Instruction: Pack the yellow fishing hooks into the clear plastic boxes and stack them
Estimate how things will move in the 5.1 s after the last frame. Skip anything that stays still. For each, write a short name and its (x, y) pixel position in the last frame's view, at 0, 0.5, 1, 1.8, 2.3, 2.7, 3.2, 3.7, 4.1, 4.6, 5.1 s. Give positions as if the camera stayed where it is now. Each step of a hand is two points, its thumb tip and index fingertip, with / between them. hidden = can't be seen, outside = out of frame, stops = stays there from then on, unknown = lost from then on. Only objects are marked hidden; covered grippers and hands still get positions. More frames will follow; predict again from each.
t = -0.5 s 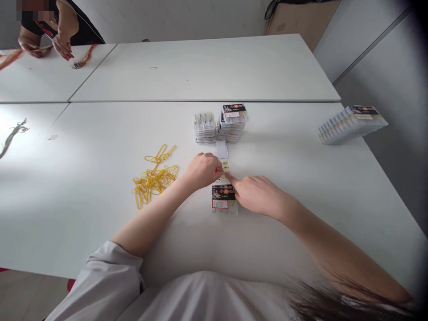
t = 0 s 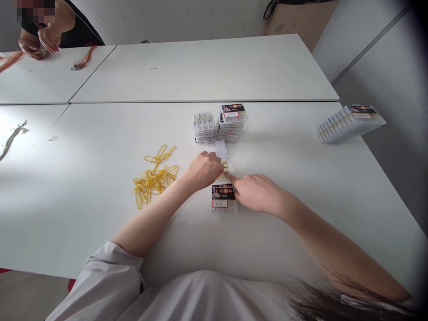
clear plastic box with yellow hooks: (224, 168) (223, 170) (223, 169) (222, 169) (221, 169) (221, 170) (221, 169) (221, 169) (220, 168) (233, 164) (233, 163)
left hand: (222, 170)/(218, 175) (220, 171)/(217, 175) (218, 173)/(217, 178) (218, 174)/(218, 179) (213, 162)/(214, 167) (213, 163)/(213, 166) (214, 165)/(214, 168) (212, 165)/(213, 169) (208, 177)/(206, 181) (223, 173)/(231, 174) (225, 170)/(233, 160)
right hand: (238, 189)/(226, 176) (241, 186)/(226, 170) (237, 187)/(224, 176) (237, 185)/(226, 175) (240, 179)/(227, 175) (238, 179)/(227, 175) (238, 178)/(228, 174) (237, 173)/(229, 171) (233, 167)/(233, 170) (232, 177)/(230, 148) (228, 176)/(227, 149)

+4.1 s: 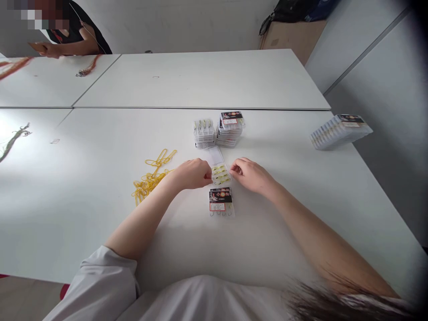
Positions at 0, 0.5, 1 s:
clear plastic box with yellow hooks: (220, 172) (232, 168) (232, 167)
left hand: (208, 181)/(206, 185) (223, 177)/(230, 178) (224, 174)/(232, 164)
right hand: (232, 171)/(232, 174) (231, 181)/(230, 153) (227, 180)/(227, 154)

